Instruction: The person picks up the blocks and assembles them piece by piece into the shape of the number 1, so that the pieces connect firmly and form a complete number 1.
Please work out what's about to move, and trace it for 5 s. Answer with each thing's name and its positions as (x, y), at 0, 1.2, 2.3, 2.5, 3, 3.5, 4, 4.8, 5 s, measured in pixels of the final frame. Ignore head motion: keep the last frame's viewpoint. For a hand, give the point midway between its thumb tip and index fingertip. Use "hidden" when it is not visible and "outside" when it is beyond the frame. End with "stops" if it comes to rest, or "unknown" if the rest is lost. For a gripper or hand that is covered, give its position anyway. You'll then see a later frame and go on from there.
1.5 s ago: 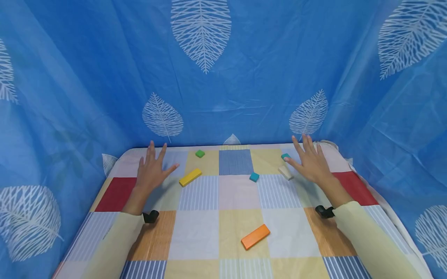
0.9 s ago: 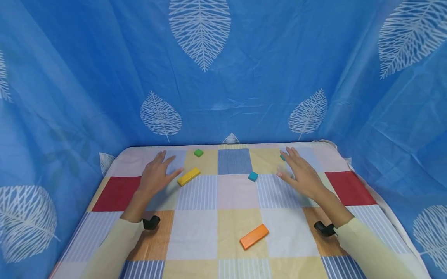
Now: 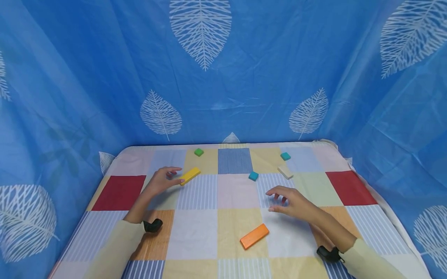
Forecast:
long yellow block: (190, 176) (191, 176) (194, 178) (194, 178) (194, 178) (195, 181) (196, 183) (213, 183) (215, 182)
long orange block: (254, 236) (254, 235) (243, 224) (244, 224) (242, 222) (240, 218) (239, 217) (230, 215) (229, 214)
left hand: (183, 175) (188, 181) (191, 174) (193, 169) (197, 172) (195, 174) (195, 176) (214, 176) (216, 176)
right hand: (269, 203) (264, 232) (255, 224) (256, 224) (255, 222) (252, 219) (252, 219) (243, 216) (242, 216)

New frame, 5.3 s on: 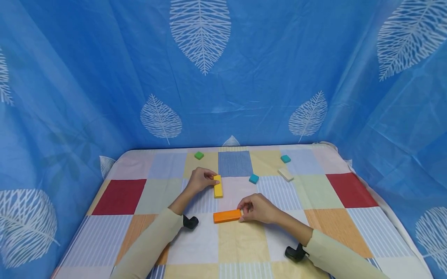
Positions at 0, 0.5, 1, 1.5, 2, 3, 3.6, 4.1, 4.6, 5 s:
long yellow block: (218, 186) (221, 187) (221, 188) (222, 190) stops

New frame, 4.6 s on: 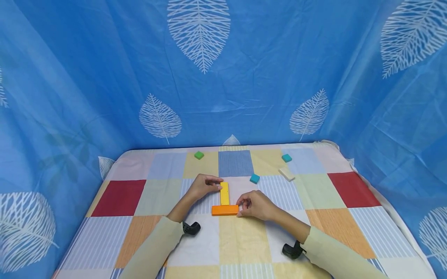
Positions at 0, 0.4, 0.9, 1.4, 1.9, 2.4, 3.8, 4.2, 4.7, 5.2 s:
left hand: (223, 185) (224, 185) (224, 185) (224, 186) (224, 185) (224, 186) (221, 209) (220, 209) stops
right hand: (238, 213) (238, 213) (238, 213) (238, 213) (238, 213) (239, 214) (246, 207) (266, 190) (288, 175) (297, 173)

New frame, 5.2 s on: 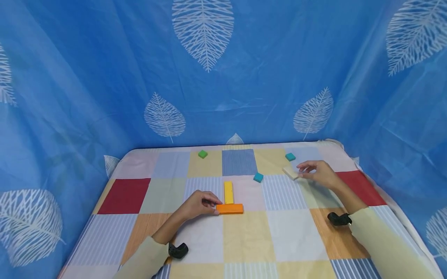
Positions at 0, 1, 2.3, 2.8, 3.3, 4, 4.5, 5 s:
plain wooden block: (291, 173) (290, 172) (289, 174) (289, 175) (289, 174) (288, 171) (281, 170) (271, 170)
right hand: (301, 172) (295, 175) (293, 175) (293, 176) (294, 175) (293, 173) (286, 171) (275, 172)

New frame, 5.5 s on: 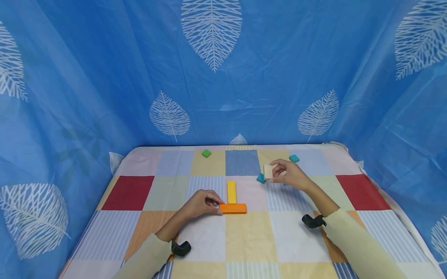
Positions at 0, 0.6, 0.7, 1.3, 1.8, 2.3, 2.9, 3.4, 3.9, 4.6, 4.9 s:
plain wooden block: (268, 171) (257, 173) (255, 173) (244, 173) (237, 170) (233, 170) (233, 172) stops
right hand: (271, 173) (260, 175) (258, 175) (246, 176) (239, 172) (236, 172) (236, 168) (234, 170) stops

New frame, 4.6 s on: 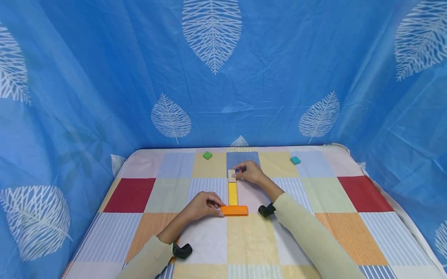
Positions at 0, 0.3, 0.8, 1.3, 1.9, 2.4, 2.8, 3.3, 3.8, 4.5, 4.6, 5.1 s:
right hand: (234, 173) (234, 173) (234, 174) (234, 174) (234, 174) (236, 172) (242, 165) (255, 163) (263, 171) (271, 174) (271, 175) (268, 177)

